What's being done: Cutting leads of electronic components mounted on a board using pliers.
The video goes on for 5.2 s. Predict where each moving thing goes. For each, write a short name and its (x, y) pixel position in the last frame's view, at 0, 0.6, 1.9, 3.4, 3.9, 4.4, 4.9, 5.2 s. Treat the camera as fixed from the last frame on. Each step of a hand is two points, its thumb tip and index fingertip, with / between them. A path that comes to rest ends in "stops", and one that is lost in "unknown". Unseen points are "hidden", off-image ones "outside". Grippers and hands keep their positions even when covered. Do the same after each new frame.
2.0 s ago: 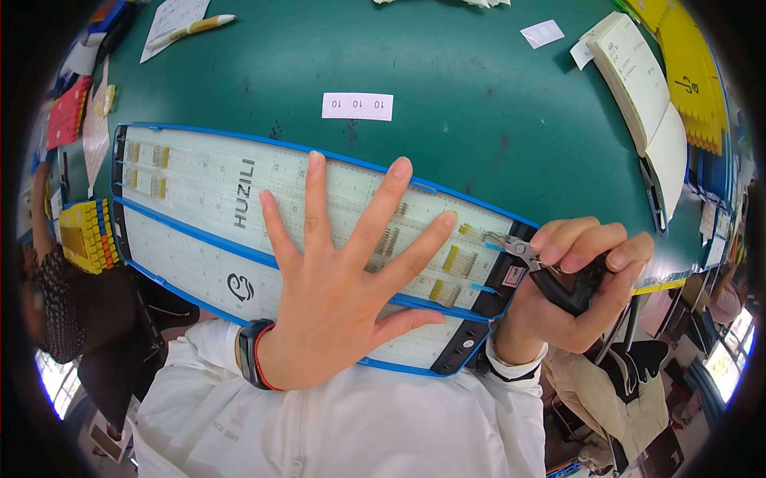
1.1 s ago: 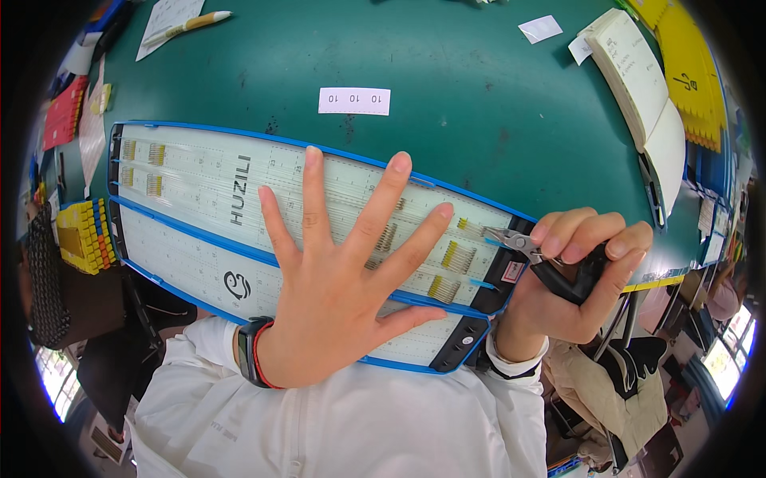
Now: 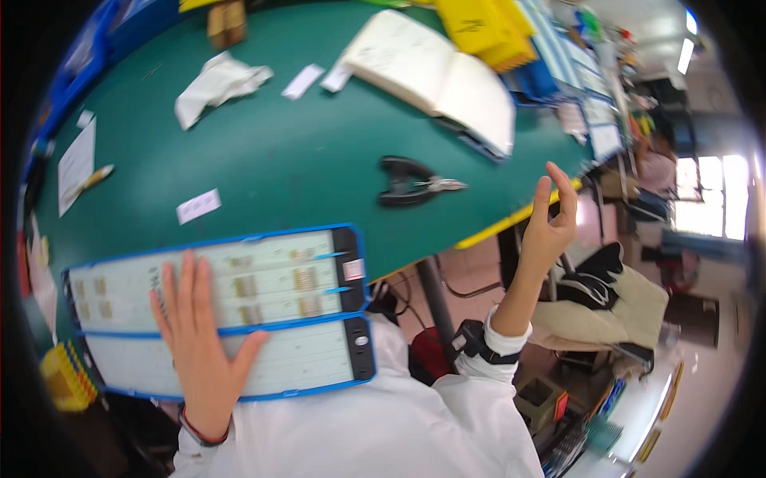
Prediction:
thin fishing line with gold hooks: hidden (570, 194) hidden (198, 114) (128, 224) (128, 220) (127, 222) (166, 222)
right hand: (543, 178)/(548, 167) (569, 201)/(573, 203) (450, 459)/(447, 458) (113, 194)/(112, 191) (95, 266)/(104, 256) (91, 260)/(102, 250) (91, 262)/(105, 252) (124, 257)/(131, 246)

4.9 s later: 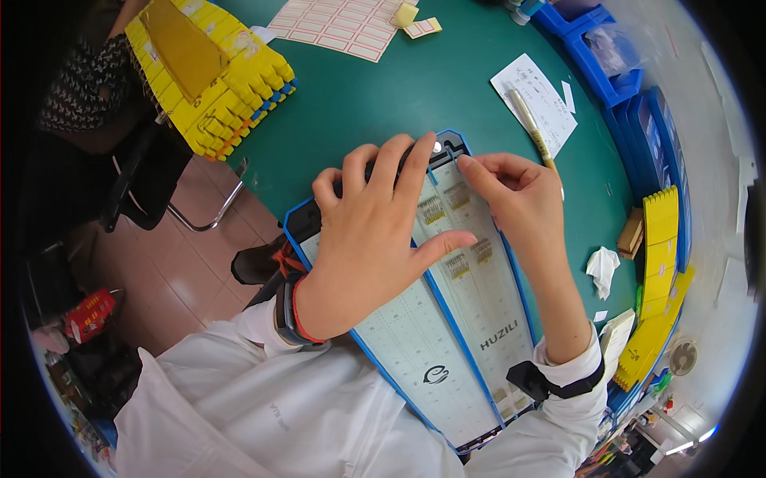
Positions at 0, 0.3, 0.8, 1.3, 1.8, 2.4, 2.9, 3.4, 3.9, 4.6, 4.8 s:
black-handled pliers: (562, 396) (562, 396) (562, 396) (562, 396) (562, 396) (562, 396) (562, 396) (562, 396) (559, 393) (554, 385) (550, 381)
thin fishing line with gold hooks: (461, 159) (495, 235) (529, 266) (553, 289) hidden hidden hidden (565, 328) stops
left hand: (455, 238)/(427, 142) (454, 244)/(454, 156) (429, 210)/(437, 149) (402, 154)/(402, 102) (403, 163)/(413, 112) (401, 151)/(409, 101) (475, 317)/(512, 239) (471, 407)/(510, 348) (452, 395)/(508, 330) (464, 390)/(508, 339) unknown
right hand: (467, 162)/(469, 173) (505, 243)/(508, 241) (585, 333)/(592, 321) (568, 304)/(577, 301) (574, 304)/(578, 296) (560, 296)/(577, 289) (534, 368)/(548, 350) (564, 402)/(588, 383) (541, 390)/(573, 376) (582, 396)/(578, 388) (583, 388)/(570, 385)

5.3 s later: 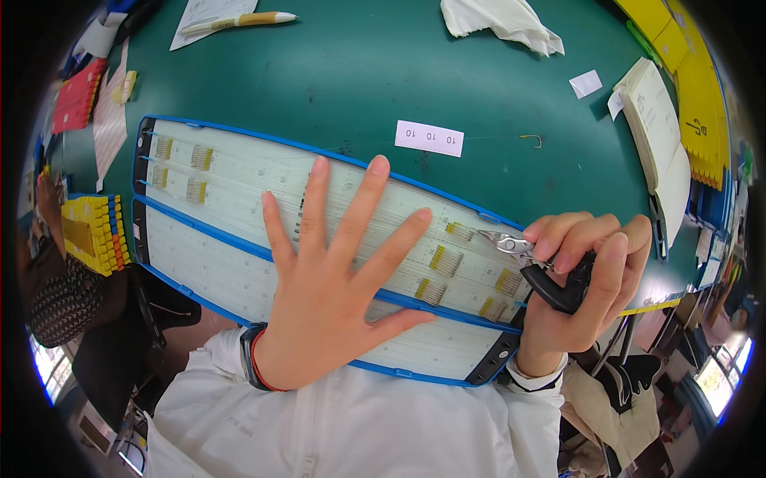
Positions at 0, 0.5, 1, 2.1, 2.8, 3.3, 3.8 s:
black-handled pliers: (542, 264) (540, 264) (535, 267) (625, 250) (625, 250) (625, 250) (611, 237)
thin fishing line with gold hooks: (533, 139) (533, 139) (533, 139) (533, 139) (558, 169) (516, 265) hidden
right hand: (621, 239)/(606, 249) (619, 245)/(605, 250) (616, 247)/(602, 251) (606, 211)/(623, 200) (577, 170)/(573, 158) (529, 272)/(530, 258) (577, 245)/(607, 193)

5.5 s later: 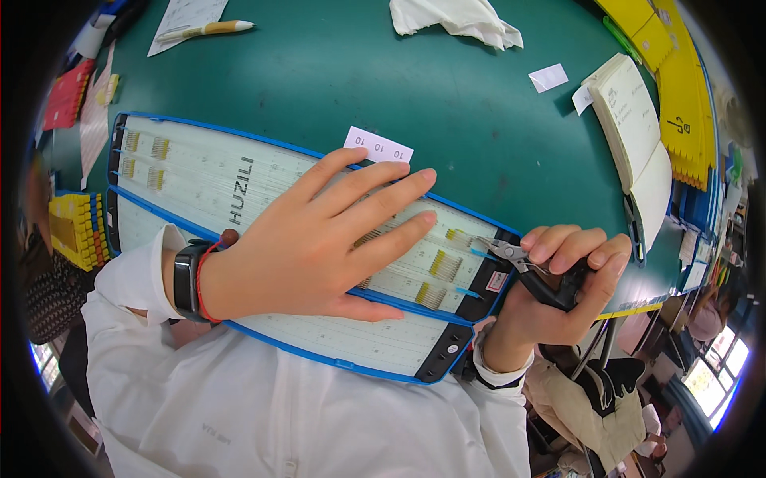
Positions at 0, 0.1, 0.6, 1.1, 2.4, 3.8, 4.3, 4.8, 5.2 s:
white paper label marked 10 10 10: (378, 148) (378, 148) (380, 148) hidden (376, 149) (404, 164) stops

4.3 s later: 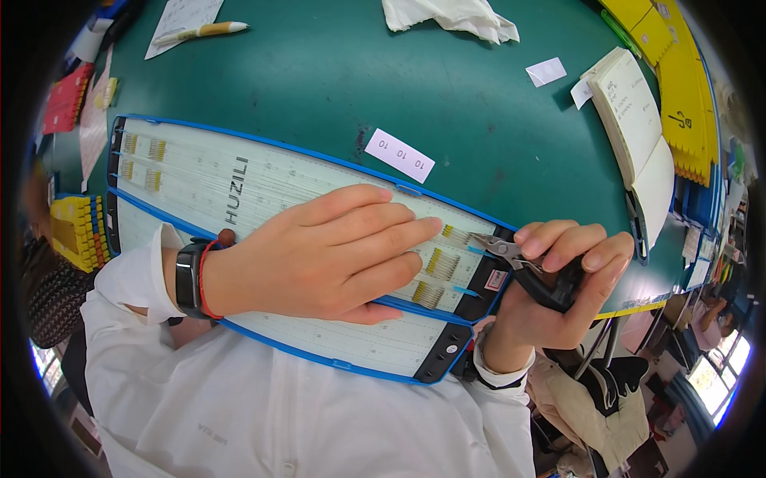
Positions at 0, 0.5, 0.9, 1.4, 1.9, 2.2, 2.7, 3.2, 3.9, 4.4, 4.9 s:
black-handled pliers: (531, 265) (531, 269) (546, 275) (565, 224) stops
thin fishing line with gold hooks: hidden hidden hidden hidden (657, 298) (655, 294) (656, 293) (657, 291) (672, 294) (719, 303) (719, 137)
left hand: (396, 302)/(393, 263) (397, 306)/(395, 263) (392, 305)/(395, 267) (362, 280)/(390, 239) (299, 262)/(328, 178) (297, 280)/(285, 175) (301, 289)/(275, 185) (303, 325)/(292, 254) (348, 450)/(376, 445) (166, 310)/(186, 327) (162, 359)/(184, 346)
right hand: (631, 262)/(593, 258) (633, 273)/(597, 263) (640, 285)/(604, 266) (652, 282)/(670, 277) (650, 302)/(655, 302) (651, 293)/(653, 295) (646, 289)/(644, 291) (655, 292)/(652, 291) outside unknown

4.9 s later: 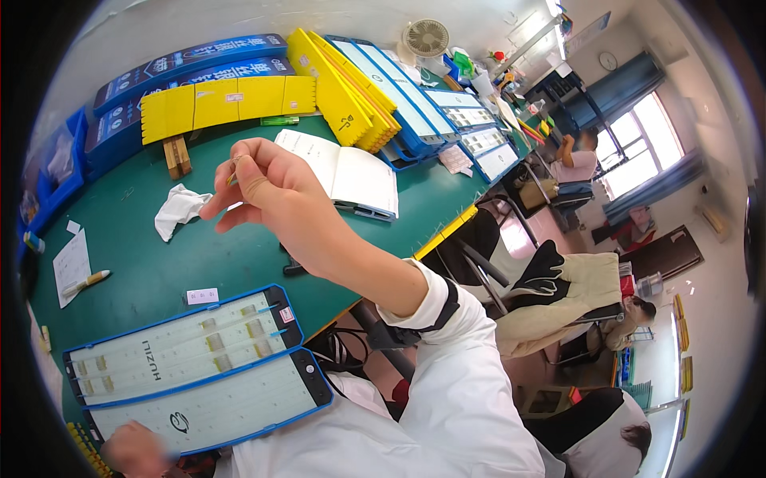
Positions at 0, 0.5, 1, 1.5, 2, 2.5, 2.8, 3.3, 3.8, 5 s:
thin fishing line with gold hooks: (232, 178) (212, 183) (211, 180) (148, 394) (131, 372) (115, 349) (104, 342) (98, 346) (99, 346) (134, 327)
left hand: (160, 458)/(171, 453) (162, 426)/(167, 435) (103, 397)/(114, 400) (150, 397)/(157, 394) (87, 396)/(74, 383) (110, 381)/(90, 379) (109, 378)/(90, 375) (116, 376)/(88, 371) (117, 377)/(88, 371) (116, 384)/(95, 361)
right hand: (237, 151)/(224, 170) (214, 160)/(207, 175) (216, 157)/(212, 169) (181, 403)/(174, 398) (151, 248)/(146, 242) (113, 348)/(118, 341) (104, 347)/(111, 341) (98, 346)/(103, 340) (99, 348)/(107, 342) (153, 315)/(153, 311)

